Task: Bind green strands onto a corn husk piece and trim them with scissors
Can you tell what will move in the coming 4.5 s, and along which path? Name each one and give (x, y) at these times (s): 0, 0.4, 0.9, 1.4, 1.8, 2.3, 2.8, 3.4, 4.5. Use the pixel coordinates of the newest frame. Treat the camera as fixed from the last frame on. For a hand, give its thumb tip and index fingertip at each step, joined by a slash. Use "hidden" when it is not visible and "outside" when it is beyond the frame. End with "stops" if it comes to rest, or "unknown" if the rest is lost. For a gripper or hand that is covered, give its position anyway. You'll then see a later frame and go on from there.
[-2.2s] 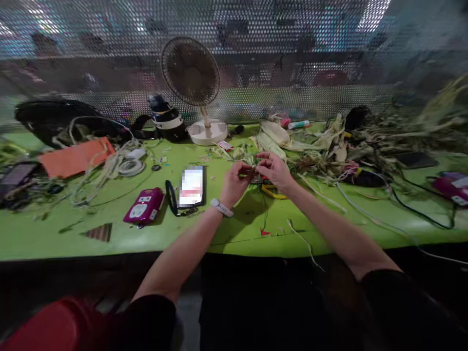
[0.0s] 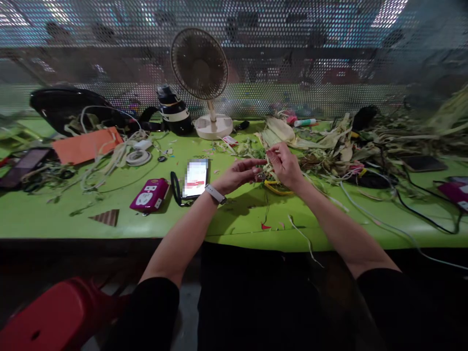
corn husk piece with green strands: (262, 166) (257, 173) (259, 166) (257, 167) (258, 166) (259, 165) (261, 169) (253, 157) (259, 160)
left hand: (261, 172)/(265, 165) (259, 168)/(263, 170) (262, 166)/(257, 167) (264, 170)/(257, 169) (261, 172)/(260, 167) (263, 164)/(259, 170) (267, 174)/(262, 178) (255, 159)/(251, 158) (265, 167)/(260, 165)
right hand: (265, 152)/(266, 155) (258, 162)/(259, 163) (258, 159)/(262, 157) (258, 158)/(261, 157) (260, 158)/(260, 161) (258, 158)/(263, 165) (260, 155)/(267, 163) (254, 165)/(260, 172) (264, 153)/(263, 158)

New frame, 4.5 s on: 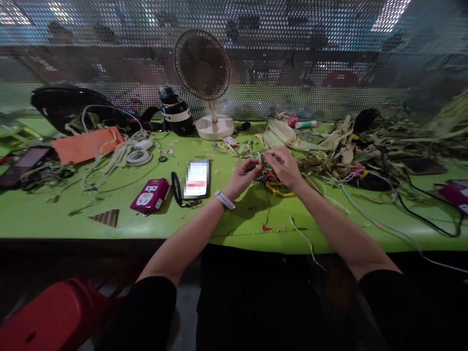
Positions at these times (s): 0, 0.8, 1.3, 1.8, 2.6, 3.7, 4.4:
corn husk piece with green strands: (260, 161) (263, 171) (261, 166) (260, 168) (268, 175) (266, 169) (263, 162)
left hand: (267, 168)/(261, 166) (272, 177)/(269, 176) (261, 165)/(260, 168) (263, 166)/(258, 172) (268, 172)/(266, 172) (261, 162)/(259, 165) (260, 170)/(263, 170)
right hand: (266, 154)/(265, 159) (260, 160)/(261, 163) (269, 149)/(270, 166) (261, 159)/(270, 173) (266, 153)/(273, 168) (269, 147)/(272, 170) (272, 151)/(266, 159)

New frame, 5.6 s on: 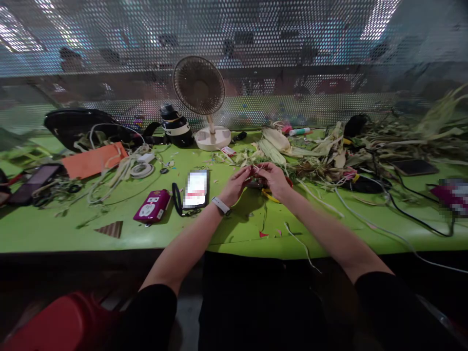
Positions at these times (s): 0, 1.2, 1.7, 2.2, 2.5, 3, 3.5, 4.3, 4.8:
corn husk piece with green strands: (254, 169) (254, 167) (262, 184) (262, 187) (258, 177) (255, 175) (252, 165) (247, 167) (252, 170)
left hand: (252, 170)/(252, 166) (255, 170)/(253, 178) (265, 183)/(265, 184) (266, 187)/(259, 194) (261, 177)/(255, 186) (260, 176)/(255, 185) (252, 169)/(254, 171) (251, 170)/(248, 169) (250, 167)/(250, 170)
right hand: (254, 168)/(258, 167) (253, 170)/(258, 173) (253, 176)/(262, 182) (256, 172)/(264, 179) (258, 164)/(264, 179) (254, 169)/(264, 179) (264, 157)/(268, 171) (245, 183)/(253, 188) (256, 166)/(261, 180)

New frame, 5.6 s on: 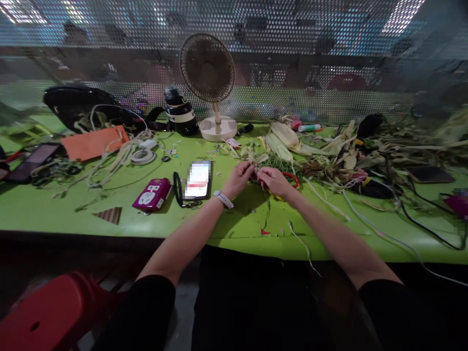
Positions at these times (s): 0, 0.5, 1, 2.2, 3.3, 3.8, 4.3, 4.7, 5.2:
corn husk piece with green strands: (257, 164) (262, 175) (263, 176) (266, 180) (259, 173) (256, 172) (261, 174) (252, 161) (256, 162)
left hand: (260, 165)/(255, 172) (269, 180)/(260, 188) (267, 178)/(265, 179) (268, 174)/(263, 177) (264, 172)/(258, 177) (262, 168)/(259, 171) (264, 170)/(259, 174) (256, 163)/(254, 164) (259, 165)/(257, 164)
right hand: (252, 172)/(260, 181) (259, 166)/(271, 176) (261, 166)/(269, 176) (262, 164)/(269, 176) (261, 167)/(266, 174) (258, 164)/(270, 175) (268, 156)/(272, 170) (254, 170)/(259, 179) (253, 177)/(255, 182)

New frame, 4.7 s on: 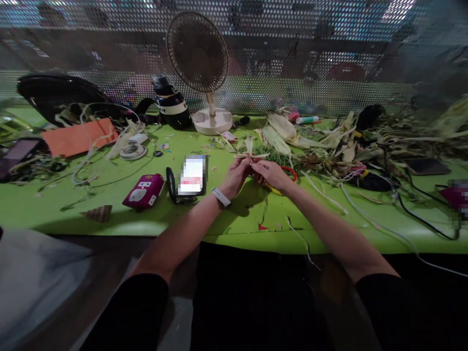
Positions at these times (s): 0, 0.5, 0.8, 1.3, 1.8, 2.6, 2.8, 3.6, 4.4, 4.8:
corn husk piece with green strands: (249, 155) (252, 156) (251, 155) (248, 156) (252, 157) (257, 167) (260, 177) (265, 174) (253, 164) (253, 167)
left hand: (253, 157)/(251, 158) (255, 159)/(253, 158) (254, 159)/(251, 158) (254, 159)/(251, 160) (249, 151)/(251, 159) (263, 168)/(256, 174) (271, 183)/(261, 184) (267, 175)/(263, 175) (261, 163)/(257, 164) (260, 161)/(258, 167)
right hand: (251, 165)/(255, 174) (250, 172)/(251, 177) (250, 173)/(254, 178) (247, 175)/(251, 180) (255, 156)/(262, 172) (260, 160)/(267, 169) (256, 166)/(266, 174) (256, 154)/(268, 170) (260, 161)/(264, 166) (259, 163)/(263, 168)

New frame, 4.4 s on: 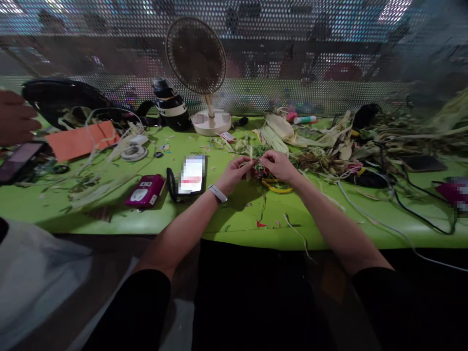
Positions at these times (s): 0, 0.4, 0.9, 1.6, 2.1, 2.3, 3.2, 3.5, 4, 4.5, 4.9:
corn husk piece with green strands: (251, 163) (251, 166) (256, 172) (263, 180) (260, 176) (259, 172) (258, 170) (254, 155) (254, 160) (234, 149) (241, 151)
small husk scrap: hidden hidden hidden hidden hidden hidden hidden hidden (260, 203) (244, 204) (255, 157)
left hand: (258, 161)/(255, 162) (258, 159)/(256, 166) (263, 166)/(258, 173) (268, 176)/(265, 179) (265, 172)/(262, 174) (262, 168)/(259, 170) (263, 166)/(258, 173) (249, 155)/(247, 149) (258, 160)/(255, 165) (239, 152)/(244, 156) (242, 157)/(240, 161)
right hand: (258, 159)/(262, 164) (257, 162)/(261, 166) (257, 162)/(262, 167) (259, 149)/(265, 160) (261, 147)/(270, 161) (256, 154)/(262, 157) (258, 153)/(261, 151) (260, 149)/(264, 149) (255, 161)/(259, 164) (246, 209)/(246, 202) (261, 155)/(264, 152)

